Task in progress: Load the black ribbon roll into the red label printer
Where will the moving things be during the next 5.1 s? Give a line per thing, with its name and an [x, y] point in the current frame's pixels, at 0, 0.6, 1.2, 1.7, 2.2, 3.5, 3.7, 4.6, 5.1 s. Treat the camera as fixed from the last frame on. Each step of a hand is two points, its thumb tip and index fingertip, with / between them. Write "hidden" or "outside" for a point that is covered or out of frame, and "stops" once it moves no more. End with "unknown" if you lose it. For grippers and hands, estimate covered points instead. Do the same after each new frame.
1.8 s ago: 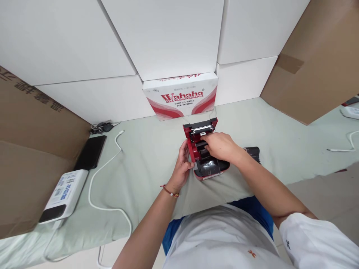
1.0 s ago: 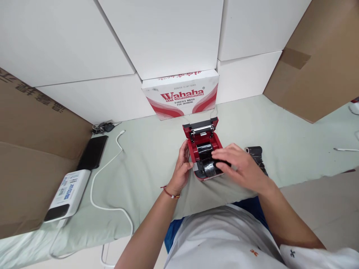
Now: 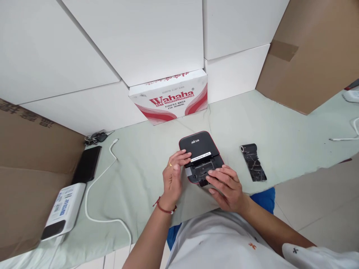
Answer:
black ribbon roll: hidden hidden hidden [199, 155] hidden [229, 160] stops
black ribbon roll: [248, 149] [248, 149] [248, 149] [248, 149] [248, 149] [252, 147] [262, 167] [197, 150] [198, 154]
left hand: [173, 164]/[190, 162] [187, 170]/[191, 163] [190, 170]/[170, 144] [189, 170]/[179, 144] [190, 170]/[181, 145] [189, 169]/[181, 144] [189, 169]/[181, 144] [201, 181]/[204, 167] [200, 184]/[209, 178]
right hand: [213, 187]/[205, 178] [212, 186]/[205, 178] [216, 185]/[205, 178] [211, 159]/[204, 161] unknown

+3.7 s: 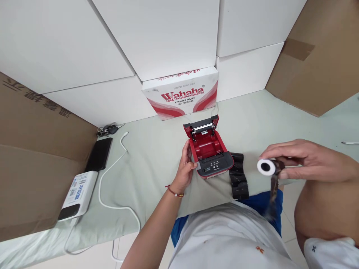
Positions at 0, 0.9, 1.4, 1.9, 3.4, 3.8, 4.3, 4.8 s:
black ribbon roll: [237, 158] [237, 158] [237, 158] [237, 158] [237, 158] [205, 149] [237, 160] [237, 160]
black ribbon roll: [271, 167] [206, 145] [207, 149] [207, 149] [207, 149] [205, 149] [220, 146] [255, 151]
left hand: [197, 163]/[190, 139] [209, 175]/[213, 162] [208, 178]/[218, 172] [208, 180]/[210, 167] [200, 164]/[183, 139] [199, 164]/[187, 139] stops
right hand: [257, 158]/[252, 146] [207, 145]/[200, 141] [220, 119]/[217, 109] [229, 146]/[218, 148] [222, 179]/[214, 173] [209, 145]/[206, 147] [222, 151]/[216, 146] [248, 153]/[242, 147]

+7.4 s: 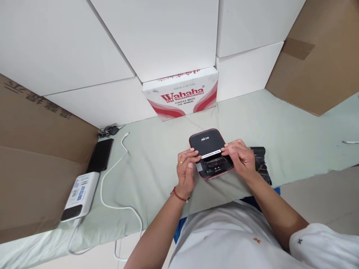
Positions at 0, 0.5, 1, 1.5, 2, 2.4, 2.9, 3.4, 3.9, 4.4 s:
black ribbon roll: [207, 148] [207, 148] [207, 148] [207, 148] [206, 148] [243, 144] [238, 173] stops
black ribbon roll: [258, 151] [258, 151] [258, 151] [258, 151] [258, 151] [258, 151] [257, 151] [246, 160] [205, 145] [207, 148]
left hand: [190, 164]/[201, 159] [198, 167]/[194, 148] [196, 162]/[182, 140] [199, 164]/[188, 140] [199, 163]/[190, 140] [198, 163]/[190, 140] [198, 163]/[190, 140] [198, 163]/[190, 140] [198, 165]/[190, 140] [202, 176]/[198, 159]
right hand: [230, 149]/[221, 156] [228, 176]/[218, 166] [226, 172]/[218, 166] [218, 155]/[219, 163] [210, 147]/[206, 147] [241, 148]/[238, 147] [259, 155]/[253, 149] [246, 164]/[235, 156] [210, 144]/[201, 139] [222, 169]/[217, 171]

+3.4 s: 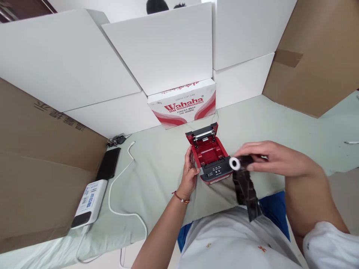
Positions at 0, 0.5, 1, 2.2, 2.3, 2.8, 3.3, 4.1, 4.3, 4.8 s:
black ribbon roll: [242, 162] [206, 150] [207, 153] hidden hidden hidden hidden [207, 154] [205, 153] [206, 159]
left hand: [200, 168]/[191, 146] [200, 169]/[192, 146] [204, 180]/[199, 163] [194, 174]/[192, 161] [191, 173]/[192, 162] [197, 171]/[192, 159] [199, 168]/[181, 148] [196, 167]/[187, 149] [191, 164]/[187, 149] [192, 162]/[189, 150]
right hand: [244, 166]/[234, 160] [210, 149]/[202, 145] [223, 173]/[218, 174] [228, 151]/[217, 157] [228, 151]/[217, 157] [222, 164]/[216, 148] [221, 170]/[216, 167] [218, 156]/[212, 156] [221, 144]/[215, 144] [221, 143]/[213, 142]

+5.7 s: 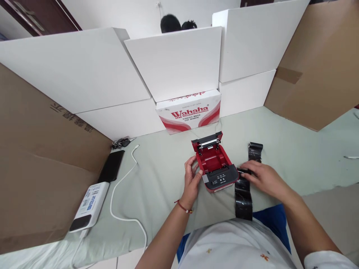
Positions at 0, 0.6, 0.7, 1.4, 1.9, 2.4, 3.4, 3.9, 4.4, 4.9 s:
black ribbon roll: [243, 172] [228, 162] [217, 160] [209, 160] hidden hidden hidden [218, 155] [230, 157] [244, 160]
left hand: [200, 169]/[195, 157] [198, 173]/[194, 159] [202, 180]/[197, 163] [216, 192]/[223, 181] [213, 197]/[214, 182] [194, 177]/[200, 165] [203, 175]/[189, 155] [199, 170]/[192, 154] [196, 167]/[195, 155] [195, 166]/[195, 155]
right hand: [243, 173]/[239, 169] [227, 164]/[218, 161] [217, 161]/[209, 159] [218, 144]/[211, 144] [228, 153]/[219, 151] [233, 164]/[223, 163] [235, 191]/[225, 183] [216, 160]/[215, 163] unknown

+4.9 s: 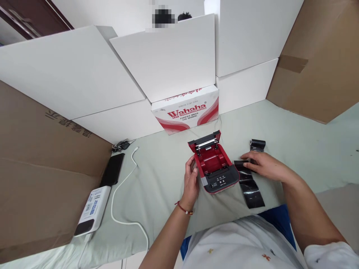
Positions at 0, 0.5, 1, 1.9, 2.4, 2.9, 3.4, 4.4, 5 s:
black ribbon roll: [242, 164] [236, 181] stops
black ribbon roll: [258, 143] [258, 139] [274, 156] [211, 164] hidden hidden hidden [209, 164] [257, 138]
left hand: [194, 167]/[194, 156] [194, 166]/[195, 156] [194, 166]/[195, 156] [217, 190]/[221, 184] [215, 192]/[223, 188] [212, 193]/[223, 188] [206, 193]/[202, 177] [203, 181]/[191, 155] [204, 180]/[194, 155]
right hand: [245, 160]/[242, 158] [258, 142]/[257, 135] [261, 156]/[255, 145] [221, 143]/[216, 141] [230, 151]/[221, 149] [233, 165]/[224, 164] [232, 165]/[223, 163] [226, 162]/[218, 161] [260, 152]/[258, 149]

